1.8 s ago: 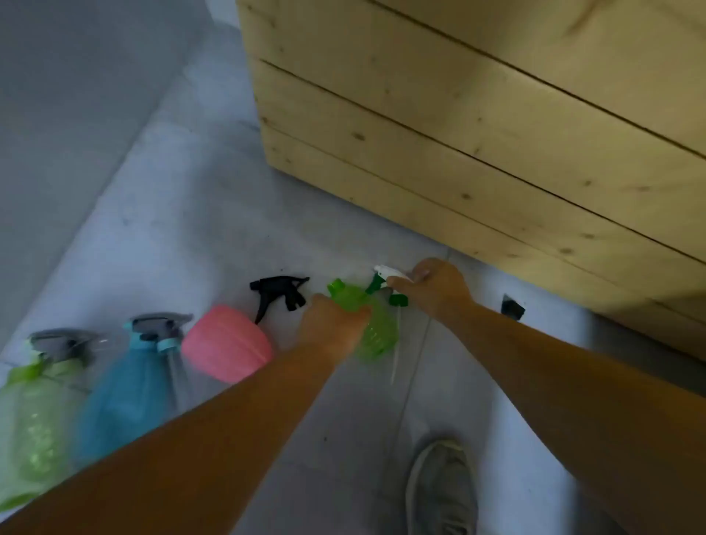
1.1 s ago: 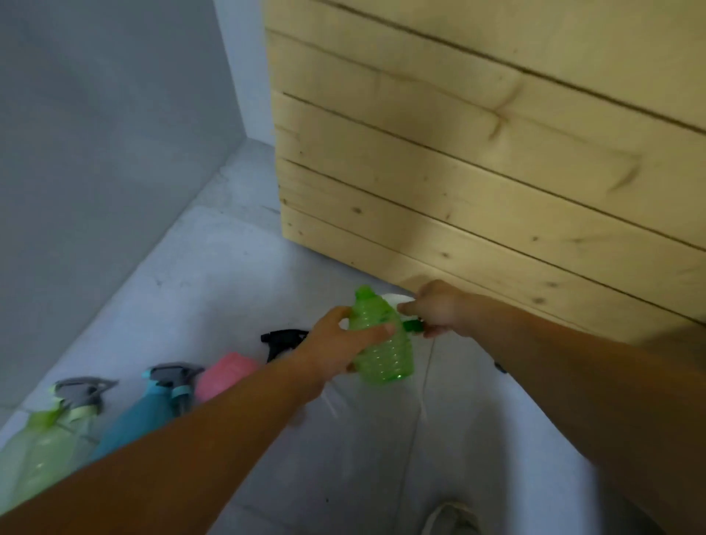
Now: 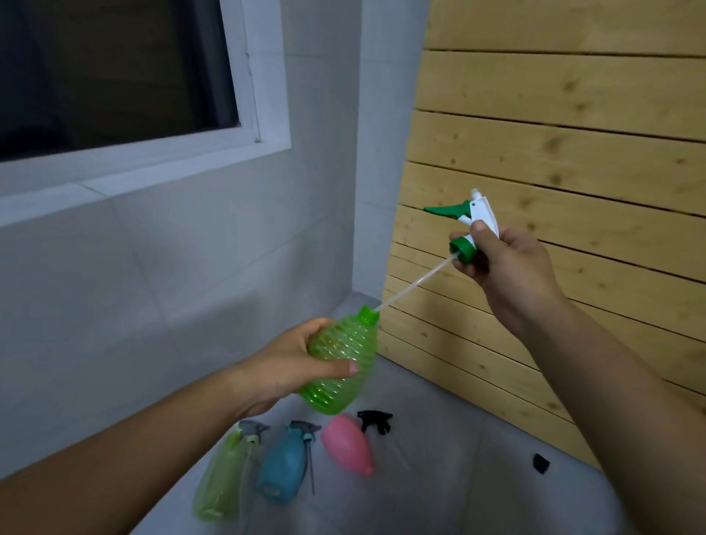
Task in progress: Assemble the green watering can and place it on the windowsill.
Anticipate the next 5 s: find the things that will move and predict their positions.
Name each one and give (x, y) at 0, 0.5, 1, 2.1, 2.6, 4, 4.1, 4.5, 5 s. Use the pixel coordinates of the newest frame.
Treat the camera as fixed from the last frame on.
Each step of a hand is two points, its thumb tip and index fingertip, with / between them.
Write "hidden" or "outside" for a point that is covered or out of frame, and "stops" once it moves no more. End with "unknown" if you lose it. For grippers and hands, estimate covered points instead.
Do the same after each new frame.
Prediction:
green ribbed bottle: (340, 363) (363, 370) (363, 372) (364, 374) (366, 372) (368, 347) (373, 352) (421, 374) (338, 230)
white and green spray head: (475, 218) (400, 274) (395, 283) (396, 287) (396, 286) (366, 264) (374, 270) (418, 314) (328, 166)
left hand: (358, 377)/(354, 339) (379, 370)/(381, 343) (375, 370)/(382, 346) (380, 372)/(386, 347) (384, 368)/(386, 344) (381, 329)/(386, 329) (379, 327)/(387, 331) (424, 364)/(421, 354) (341, 222)/(337, 214)
right hand: (476, 223)/(469, 229) (397, 294)/(393, 284) (390, 313)/(384, 297) (384, 316)/(377, 303) (379, 311)/(378, 296) (387, 305)/(374, 309) (388, 315)/(375, 321) (420, 347)/(414, 340) (351, 221)/(349, 215)

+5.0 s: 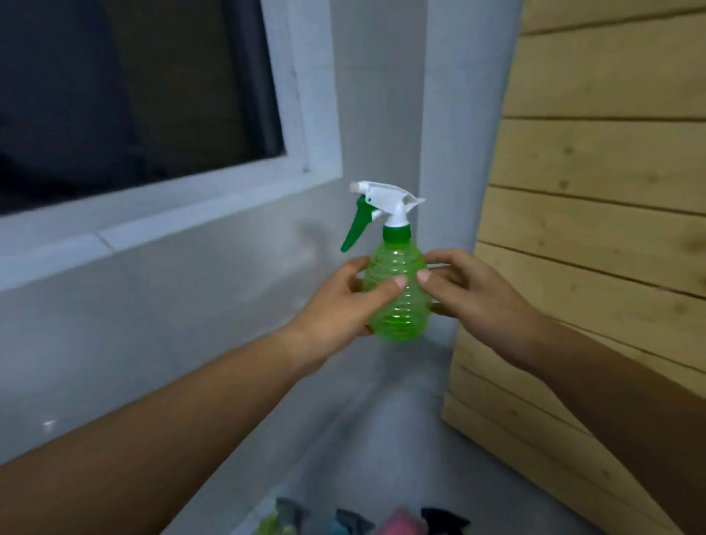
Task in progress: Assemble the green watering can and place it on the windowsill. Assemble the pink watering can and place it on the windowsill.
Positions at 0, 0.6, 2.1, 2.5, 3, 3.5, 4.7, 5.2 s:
green ribbed bottle: (398, 291) (251, 122) (249, 149) stops
white and green spray head: (385, 203) (226, 36) (234, 71) stops
pink bottle: (399, 525) (399, 525) (399, 525) (399, 525) outside (427, 525) (414, 484) (413, 492)
black spray head: (443, 521) (443, 521) (443, 521) (443, 521) (437, 515) (458, 459) (498, 333) (470, 345)
left hand: (403, 279)/(396, 264) (265, 117)/(264, 126) (396, 368)/(376, 362) outside/(390, 523) outside/(419, 508) outside/(418, 482) (431, 500)/(423, 437) (428, 478)/(437, 441)
right hand: (417, 277)/(413, 265) (272, 127)/(287, 125) (423, 365)/(426, 366) (470, 528)/outside (442, 517)/(457, 531) (461, 476)/(467, 480) (475, 390)/(472, 363) (451, 410)/(448, 383)

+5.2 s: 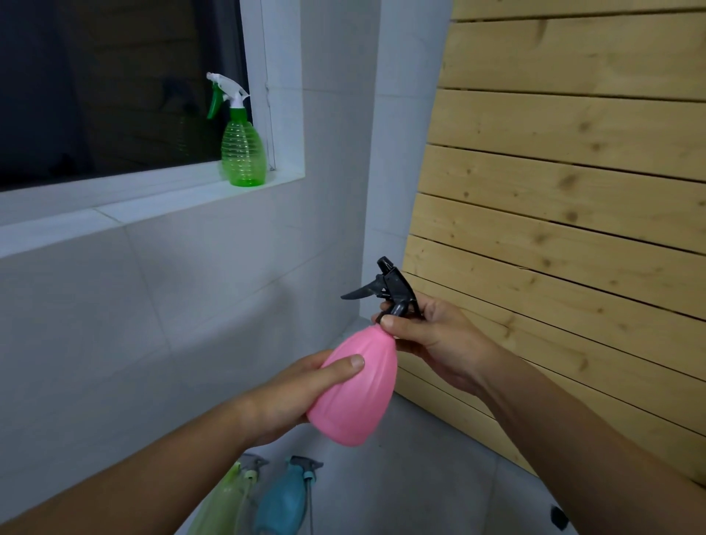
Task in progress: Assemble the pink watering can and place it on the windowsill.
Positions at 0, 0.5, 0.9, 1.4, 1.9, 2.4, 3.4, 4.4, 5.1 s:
pink bottle: (356, 386) (367, 388) (364, 380) (381, 383) (375, 381) (381, 380) (380, 379) (371, 378) (351, 345)
black spray head: (392, 288) (403, 278) (395, 286) (385, 288) (382, 287) (383, 286) (381, 281) (378, 273) (341, 249)
left hand: (364, 359)/(372, 356) (362, 346)/(383, 359) (382, 355)/(372, 344) (393, 377)/(388, 371) (399, 366)/(388, 377) (400, 365)/(395, 361) (369, 338)/(391, 345) (378, 340)/(389, 347) (363, 313)/(351, 313)
right hand: (379, 326)/(378, 311) (398, 318)/(386, 304) (385, 316)/(387, 314) (384, 301)/(384, 306) (381, 299)/(381, 306) (381, 297)/(381, 304) (382, 294)/(380, 301) (383, 290)/(374, 297) (380, 291)/(367, 288)

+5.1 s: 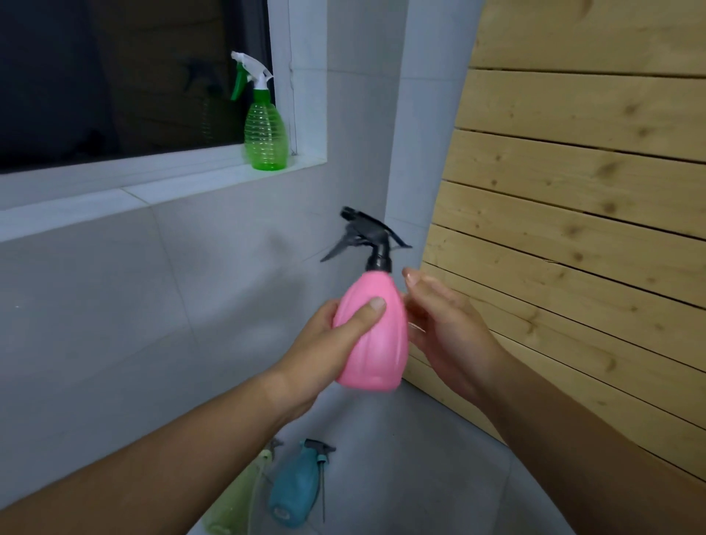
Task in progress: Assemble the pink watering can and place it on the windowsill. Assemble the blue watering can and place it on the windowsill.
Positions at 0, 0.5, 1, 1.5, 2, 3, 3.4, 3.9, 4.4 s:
pink bottle: (372, 332) (278, 211) (204, 133) (201, 139) stops
black spray head: (366, 233) (244, 117) (180, 50) (177, 62) stops
blue bottle: (295, 486) hidden hidden hidden hidden (301, 497) (302, 509) (318, 444) (335, 389)
gray and blue spray head: (319, 448) hidden hidden hidden hidden (318, 450) (320, 458) (352, 395) (442, 248)
left hand: (385, 300)/(371, 300) (279, 202)/(267, 200) (204, 131)/(184, 121) (205, 146)/(183, 130) (220, 184)/(200, 176) (311, 476)/(286, 469) (312, 483)/(289, 491) (326, 447)/(316, 435) (345, 419)/(331, 363)
right hand: (403, 279)/(389, 275) (279, 224)/(290, 180) (201, 140)/(223, 109) (199, 152)/(224, 118) (264, 221)/(276, 199) (311, 449)/(325, 443) (314, 461)/(329, 461) (350, 404)/(356, 401) (440, 264)/(433, 259)

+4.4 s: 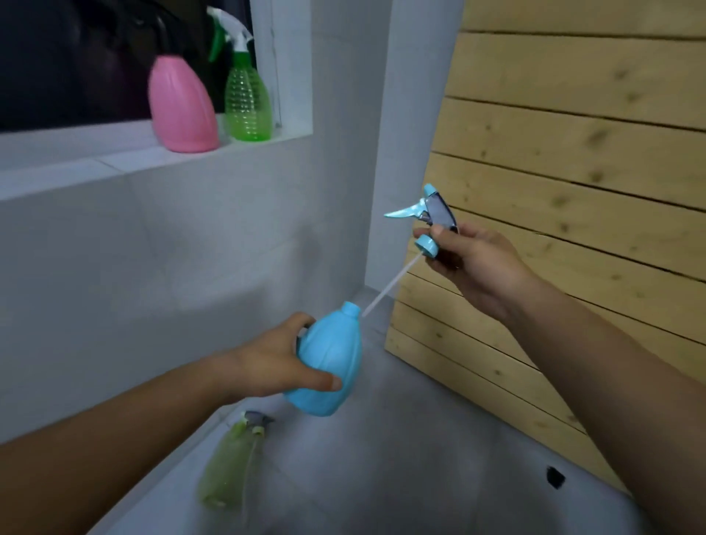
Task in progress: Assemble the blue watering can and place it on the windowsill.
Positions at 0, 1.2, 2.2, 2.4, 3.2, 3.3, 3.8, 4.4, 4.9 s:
blue bottle: (327, 361) (352, 357) (355, 352) (352, 352) (354, 359) (351, 359) (348, 359) (352, 364) (346, 360)
gray and blue spray head: (432, 214) (392, 262) (391, 262) (385, 262) (378, 264) (379, 263) (375, 262) stops
left hand: (337, 387)/(322, 335) (364, 374)/(362, 323) (361, 336)/(356, 326) (373, 355)/(356, 331) (362, 328)/(366, 334) (355, 325)/(366, 331) (371, 340)/(356, 331) (362, 335)/(376, 338) (375, 340)/(366, 332)
right hand: (430, 231)/(423, 226) (390, 285)/(381, 271) (386, 277)/(378, 276) (381, 278)/(374, 277) (376, 276)/(366, 276) (377, 276)/(367, 276) (376, 278)/(366, 276) (374, 275)/(361, 271) (376, 276)/(364, 269)

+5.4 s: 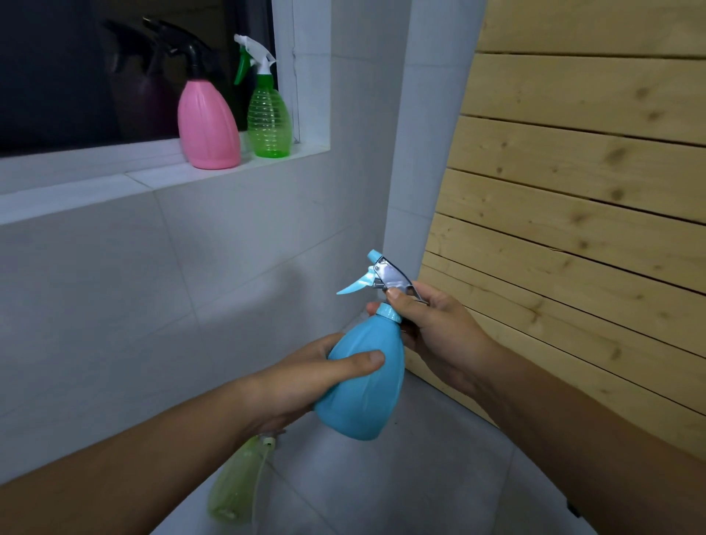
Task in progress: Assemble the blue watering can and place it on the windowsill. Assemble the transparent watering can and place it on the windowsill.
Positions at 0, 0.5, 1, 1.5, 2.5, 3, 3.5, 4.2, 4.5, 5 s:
blue bottle: (362, 377) (292, 283) (150, 125) (133, 130) (132, 131) (132, 131) (132, 131) hidden hidden hidden
gray and blue spray head: (386, 276) (272, 170) outside (81, 23) (87, 29) (88, 31) (88, 31) hidden hidden hidden
transparent yellowish bottle: (236, 483) (236, 483) (236, 483) (236, 483) (236, 483) (236, 483) (236, 483) (238, 474) (238, 476) (243, 468)
left hand: (383, 357)/(385, 349) (301, 265)/(300, 264) (159, 123)/(148, 112) (143, 118)/(125, 115) (147, 124)/(95, 112) (126, 123)/(63, 115) (221, 318)/(208, 316) (252, 462)/(220, 453) (251, 465)/(224, 467) (255, 462)/(236, 464)
right hand: (390, 292)/(380, 284) (300, 305)/(309, 261) (149, 150)/(177, 98) (137, 152)/(152, 107) (143, 159)/(160, 114) (171, 169)/(195, 134) (249, 311)/(259, 304) (269, 433)/(283, 445) (260, 426)/(283, 430) (265, 438)/(275, 431)

